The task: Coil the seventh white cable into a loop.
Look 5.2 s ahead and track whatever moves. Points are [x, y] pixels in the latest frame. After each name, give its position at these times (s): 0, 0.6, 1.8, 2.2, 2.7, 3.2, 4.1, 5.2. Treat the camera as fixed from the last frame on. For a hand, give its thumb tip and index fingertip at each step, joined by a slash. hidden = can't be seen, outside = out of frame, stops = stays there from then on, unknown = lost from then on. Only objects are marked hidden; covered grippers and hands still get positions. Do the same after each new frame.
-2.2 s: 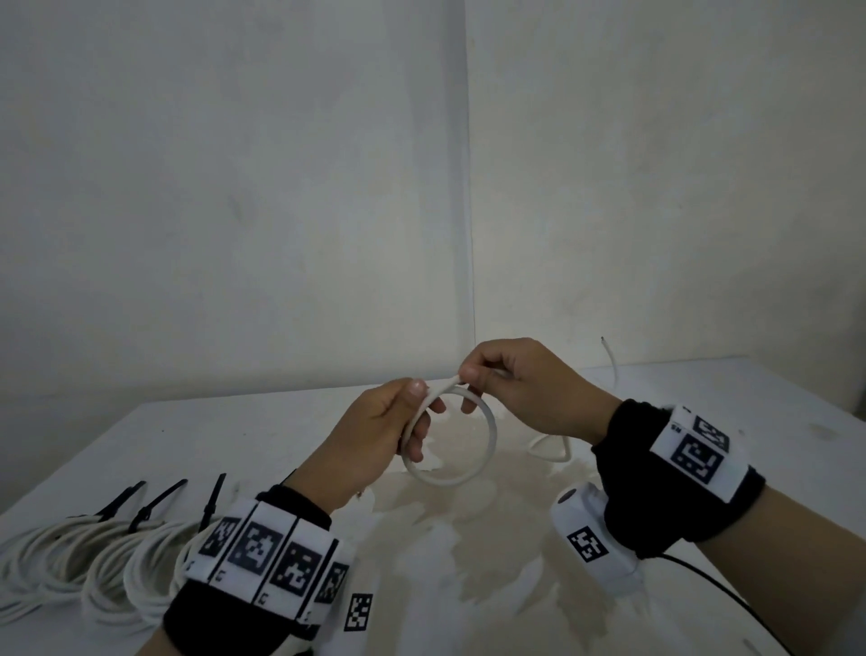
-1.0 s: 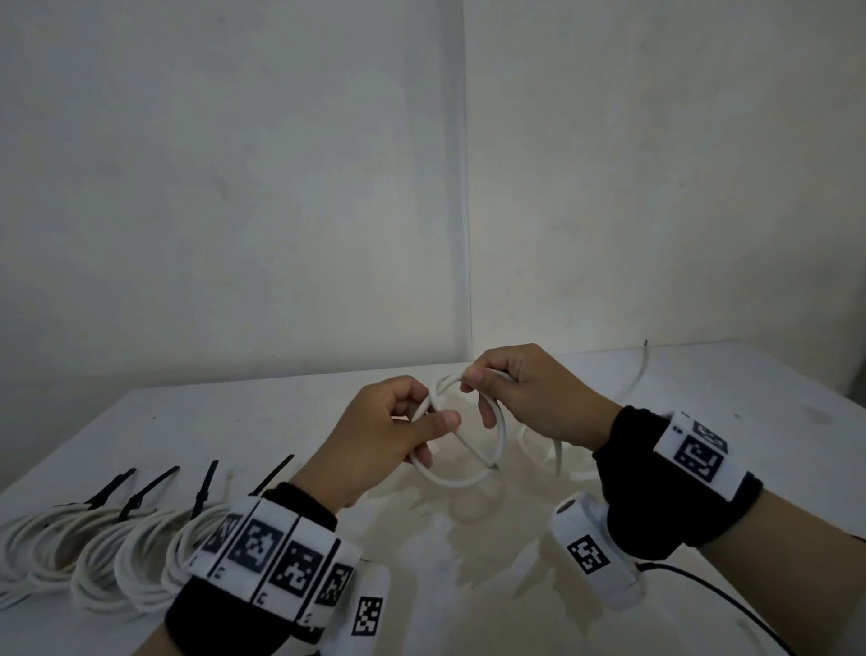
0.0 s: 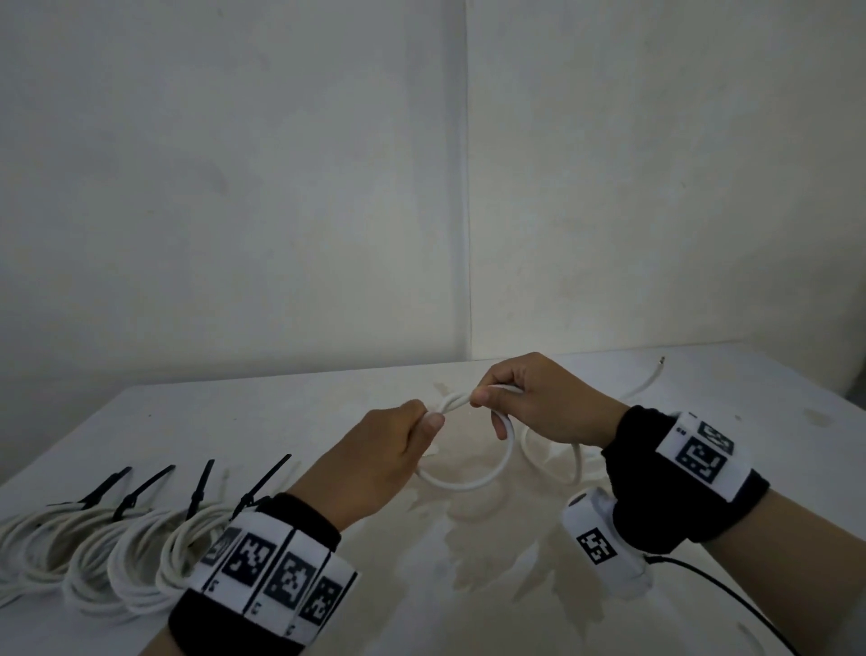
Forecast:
white cable: [464, 438] [433, 377] [409, 433] [413, 437] [433, 440] [350, 369] [345, 350] [436, 470]
left hand: [441, 403]/[420, 442] [385, 351]/[404, 382] [401, 376]/[420, 414] [400, 387]/[408, 419] [425, 381]/[433, 423] [305, 332]/[313, 358] [296, 316]/[313, 339] [444, 415]/[449, 432]
right hand: [467, 390]/[478, 417] [493, 358]/[499, 384] [411, 422]/[408, 415] [455, 370]/[458, 378] [447, 368]/[456, 375] [509, 363]/[507, 367] [458, 419]/[457, 430] [419, 452]/[436, 439]

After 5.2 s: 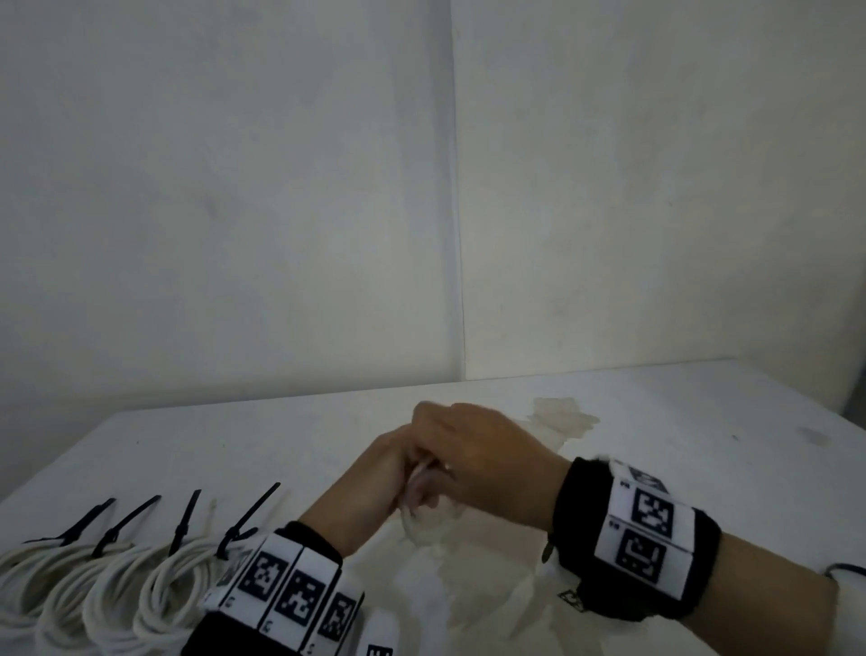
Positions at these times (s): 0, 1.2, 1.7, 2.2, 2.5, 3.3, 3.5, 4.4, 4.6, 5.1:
white cable: [425, 503] [451, 476] [451, 485] [459, 464] [453, 455] [441, 463] [441, 447] [444, 453] [447, 441] [474, 462]
left hand: [433, 444]/[439, 462] [434, 434]/[422, 460] [440, 424]/[415, 461] [438, 411]/[421, 447] [433, 414]/[438, 441] [416, 402]/[408, 446] [411, 392]/[405, 438] [411, 399]/[407, 444] [409, 395]/[415, 437] [413, 418]/[452, 453]
right hand: [407, 485]/[424, 471] [459, 484]/[438, 426] [468, 402]/[461, 421] [475, 375]/[473, 402] [471, 401]/[454, 418] [475, 398]/[480, 421] [469, 385]/[457, 421] [459, 476]/[469, 459] [463, 446]/[471, 450] [476, 421]/[483, 439]

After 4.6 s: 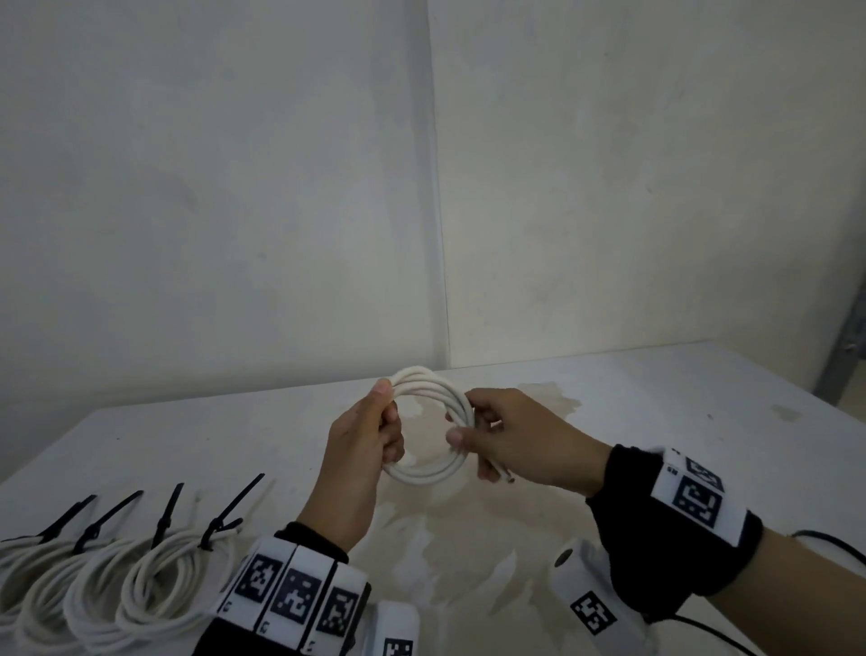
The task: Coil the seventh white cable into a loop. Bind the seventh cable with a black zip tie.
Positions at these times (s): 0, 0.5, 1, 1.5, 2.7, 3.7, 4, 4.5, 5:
white cable: [426, 425] [453, 444] [446, 435] [482, 474] [685, 498] [553, 448] [512, 464] [469, 470] [466, 473]
black zip tie: [835, 540] [835, 540] [835, 540] [835, 540] [835, 540] [563, 454] [499, 433] [447, 421] [440, 425]
left hand: [388, 381]/[394, 422] [393, 403]/[432, 437] [397, 377]/[423, 421] [453, 395]/[474, 454] [653, 425]/[662, 468] [519, 392]/[529, 407] [483, 408]/[499, 410] [426, 399]/[448, 431] [412, 390]/[452, 423]
right hand: [442, 429]/[450, 433] [455, 405]/[461, 422] [460, 390]/[451, 414] [480, 404]/[469, 430] [853, 520]/[849, 509] [582, 461]/[590, 434] [508, 438]/[534, 424] [462, 445]/[443, 439] [445, 435]/[447, 458]

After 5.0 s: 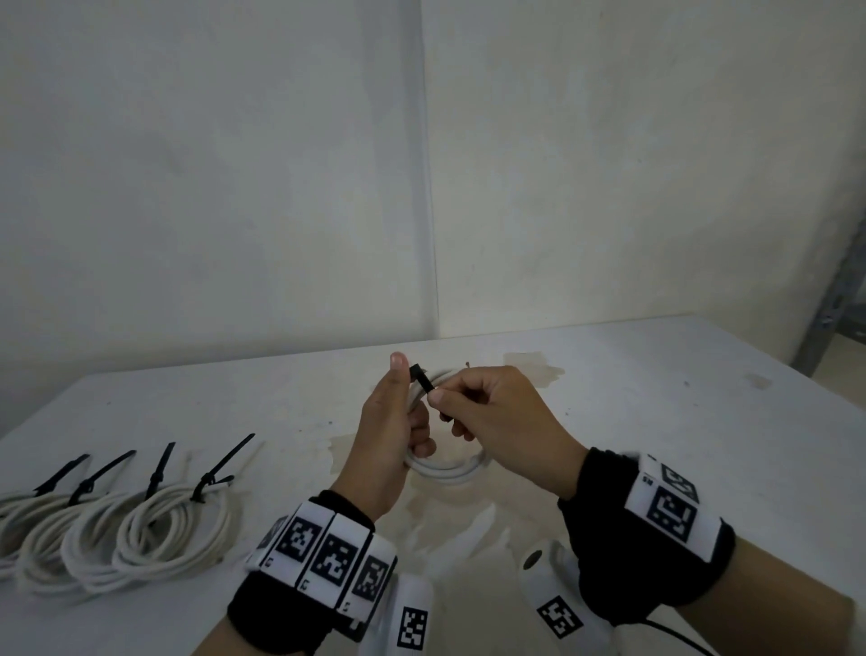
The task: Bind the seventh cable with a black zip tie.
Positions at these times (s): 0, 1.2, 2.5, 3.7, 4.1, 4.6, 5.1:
white cable: [448, 426] [434, 432] [431, 447] [462, 468] [392, 460] [272, 501] [236, 513]
black zip tie: [425, 383] [416, 385] [423, 395] [461, 362] [383, 360] [288, 422] [249, 460]
left hand: [397, 347]/[436, 380] [392, 353]/[418, 393] [420, 377]/[432, 408] [457, 393]/[470, 414] [384, 383]/[396, 410] [231, 474]/[234, 462] [205, 486]/[202, 489]
right hand: [428, 389]/[429, 410] [416, 382]/[414, 402] [415, 357]/[406, 377] [446, 333]/[455, 371] [393, 389]/[379, 409] [290, 439]/[262, 439] [251, 486]/[242, 492]

